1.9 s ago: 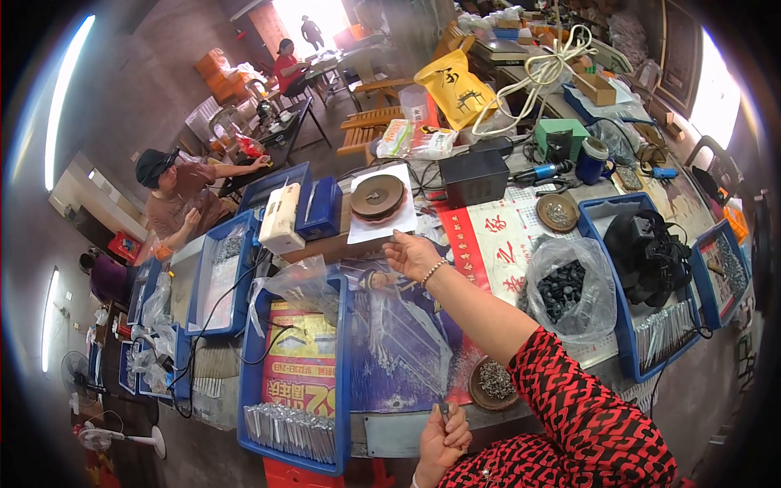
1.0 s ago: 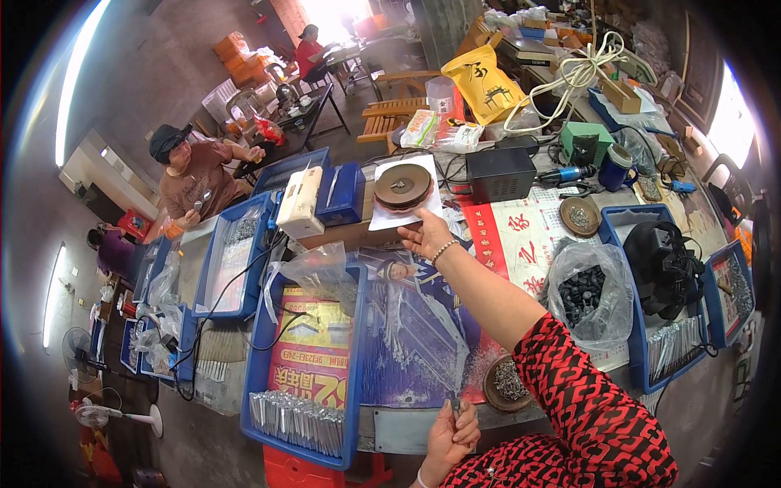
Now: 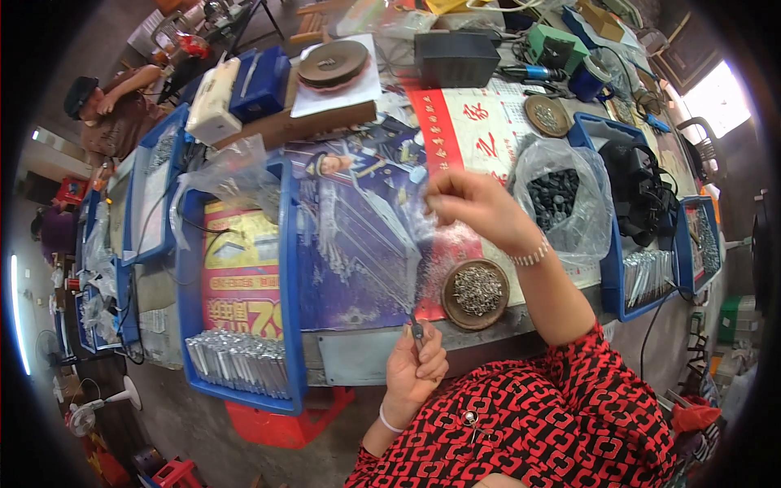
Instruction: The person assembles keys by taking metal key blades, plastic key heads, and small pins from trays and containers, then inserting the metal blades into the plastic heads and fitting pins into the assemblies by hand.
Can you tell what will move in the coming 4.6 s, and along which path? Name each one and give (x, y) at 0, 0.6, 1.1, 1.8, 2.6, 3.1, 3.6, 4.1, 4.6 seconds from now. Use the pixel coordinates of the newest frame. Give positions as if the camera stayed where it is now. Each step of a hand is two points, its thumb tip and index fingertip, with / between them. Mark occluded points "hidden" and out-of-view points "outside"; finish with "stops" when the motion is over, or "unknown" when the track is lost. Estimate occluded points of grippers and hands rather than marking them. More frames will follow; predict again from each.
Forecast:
metal key blade with black plastic head: (417, 334) (452, 334) (459, 333) (474, 329) (485, 325) (489, 332) (490, 336) (462, 334) (464, 331)
left hand: (407, 325)/(427, 334) (438, 325)/(462, 334) (445, 321)/(469, 332) (458, 318)/(480, 326) (475, 327)/(481, 325) (481, 335)/(491, 327) (476, 338)/(496, 321) (445, 326)/(469, 331) (449, 323)/(473, 329)
right hand: (438, 206)/(432, 200) (491, 296)/(490, 291) (492, 297)/(493, 288) (494, 331)/(495, 322) (491, 332)/(498, 324) (493, 338)/(495, 328) (486, 342)/(484, 338) (492, 300)/(492, 289) (489, 296)/(493, 289)

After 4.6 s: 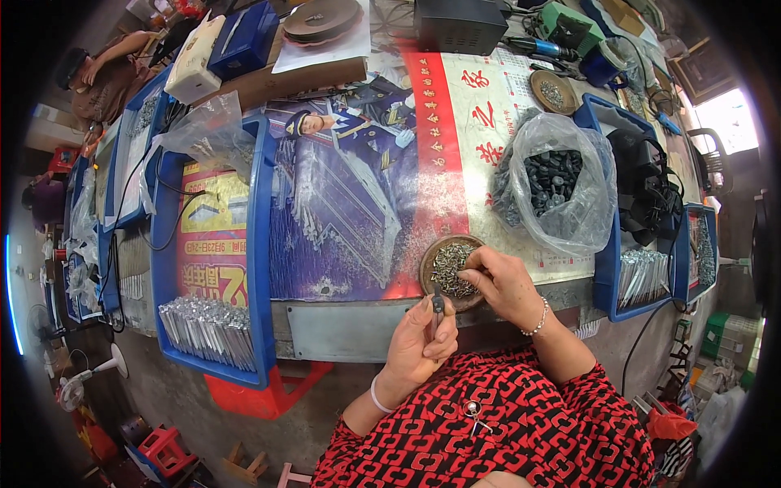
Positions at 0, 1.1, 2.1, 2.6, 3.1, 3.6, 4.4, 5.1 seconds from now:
metal key blade with black plastic head: (437, 310) (448, 307) (440, 309) (426, 309) (388, 336) (335, 125) (338, 95) (330, 94)
left hand: (421, 300)/(447, 308) (436, 296)/(454, 296) (425, 298)/(446, 303) (416, 292)/(437, 299) (381, 304)/(408, 289) (348, 333)/(333, 318) (350, 340)/(327, 326) (347, 332)/(326, 318)
right hand: (468, 272)/(474, 265) (463, 299)/(460, 286) (449, 287)/(446, 285) (455, 295)/(430, 282) (410, 312)/(405, 302) (358, 127)/(361, 119) (346, 102)/(348, 93) (349, 97)/(349, 93)

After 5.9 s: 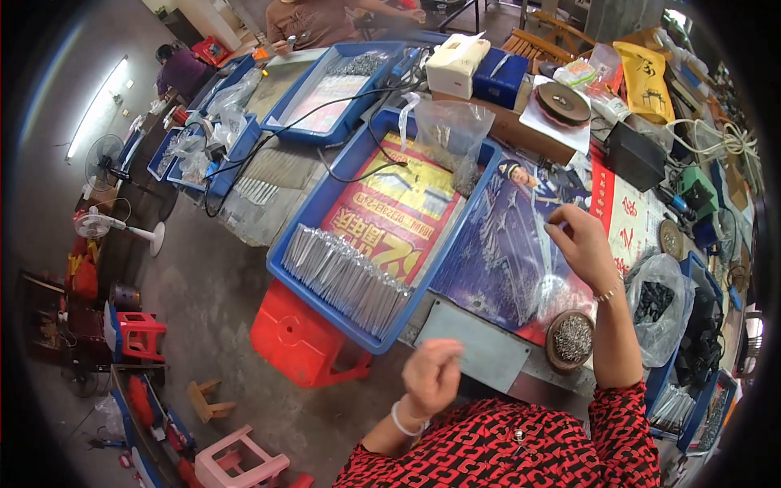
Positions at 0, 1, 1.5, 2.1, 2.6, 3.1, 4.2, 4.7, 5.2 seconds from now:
silver metal key blade: (553, 227) (647, 377) (660, 397) hidden hidden (669, 400) (599, 357) (603, 362) (604, 362)
left hand: (453, 349)/(456, 340) (375, 294)/(362, 289) unknown
right hand: (552, 229)/(558, 224) (645, 389)/(651, 381) (658, 403)/(669, 387) (660, 402)/(669, 388) (663, 398)/(667, 396) (671, 404)/(675, 396) (612, 364)/(606, 356) (607, 368)/(608, 361) (605, 368)/(608, 366)

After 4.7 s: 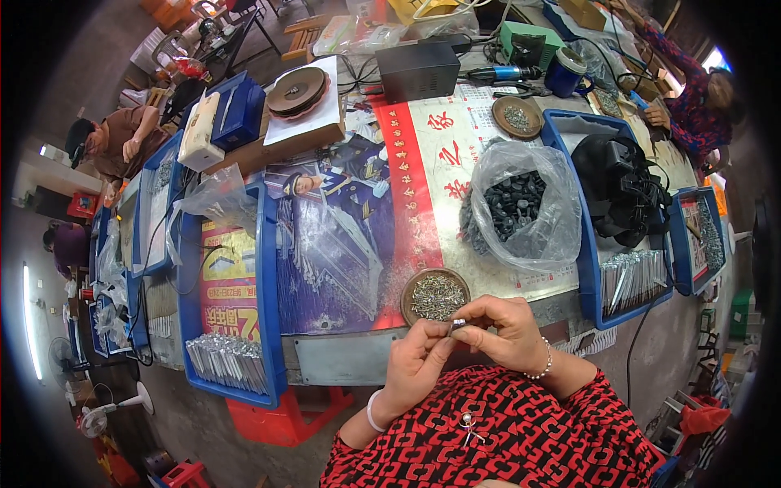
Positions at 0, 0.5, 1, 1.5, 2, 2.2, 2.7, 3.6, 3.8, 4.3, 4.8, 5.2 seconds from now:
black plastic key head: hidden hidden hidden hidden hidden hidden hidden hidden hidden (466, 296) (452, 320) (451, 318)
left hand: (451, 339)/(447, 334) (455, 340)/(450, 335) (455, 349)/(454, 344) (454, 313)/(455, 314) (452, 300)/(452, 305) (459, 307)/(458, 310) (444, 301)/(468, 317) (440, 315)/(459, 329) (435, 315)/(455, 329) (446, 310)/(465, 325) (438, 312)/(458, 327) (435, 311)/(457, 325)
right hand: (459, 333)/(461, 322) (459, 332)/(466, 327) (458, 341)/(466, 335) (446, 292)/(457, 297) (446, 276)/(452, 285) (453, 282)/(461, 290) (463, 314)/(477, 315) (498, 216)/(507, 209) (502, 216)/(507, 206) (472, 279)/(464, 286) (451, 304)/(452, 313) (447, 298)/(449, 307)

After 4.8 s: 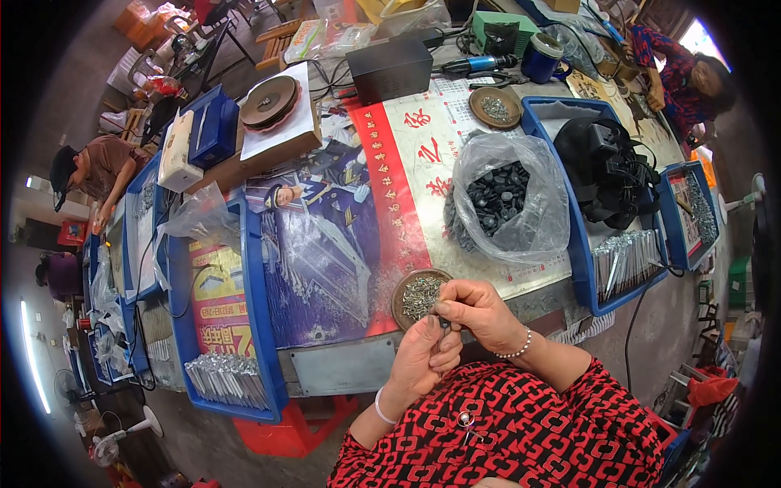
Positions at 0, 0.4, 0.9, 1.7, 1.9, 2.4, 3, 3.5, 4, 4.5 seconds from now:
silver metal key blade: (442, 334) (441, 333) (429, 332) (592, 404) (593, 392) (559, 375) (355, 335) (390, 328) (402, 334) (408, 333)
black plastic key head: (444, 322) (443, 321) (431, 319) (600, 396) (599, 385) (564, 367) (353, 324) (388, 318) (402, 323) (408, 323)
left hand: (429, 316)/(451, 328) (426, 314)/(450, 327) (415, 315)/(440, 326) (578, 405)/(590, 410) (577, 392)/(590, 397) (539, 369)/(564, 390) (339, 324)/(363, 325) (375, 320)/(397, 322) (388, 321)/(407, 326) (396, 324)/(408, 321)
right hand: (442, 307)/(443, 315) (437, 301)/(440, 309) (424, 301)/(428, 311) (344, 397)/(356, 396) (343, 401)/(357, 403) (361, 397)/(374, 398) (440, 303)/(438, 292) (438, 293)/(440, 289) (415, 339)/(418, 332) (413, 334)/(415, 327)

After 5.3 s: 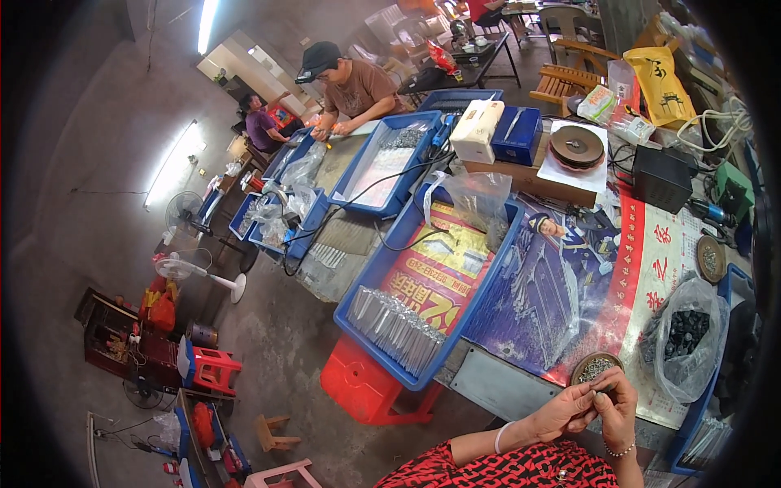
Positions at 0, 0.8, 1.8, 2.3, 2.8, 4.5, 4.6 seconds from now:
silver metal key blade: (592, 394) (592, 391) (562, 390) (542, 379) (563, 378) (561, 392) (561, 392)
black plastic key head: (594, 389) hidden (566, 380) (544, 373) (567, 370) (565, 384) (566, 384)
left hand: (590, 394)/(605, 391) (587, 389)/(599, 392) (559, 371)/(572, 386) (536, 369)/(547, 379) (557, 366)/(569, 375) (556, 380)/(570, 389) (556, 380)/(570, 389)

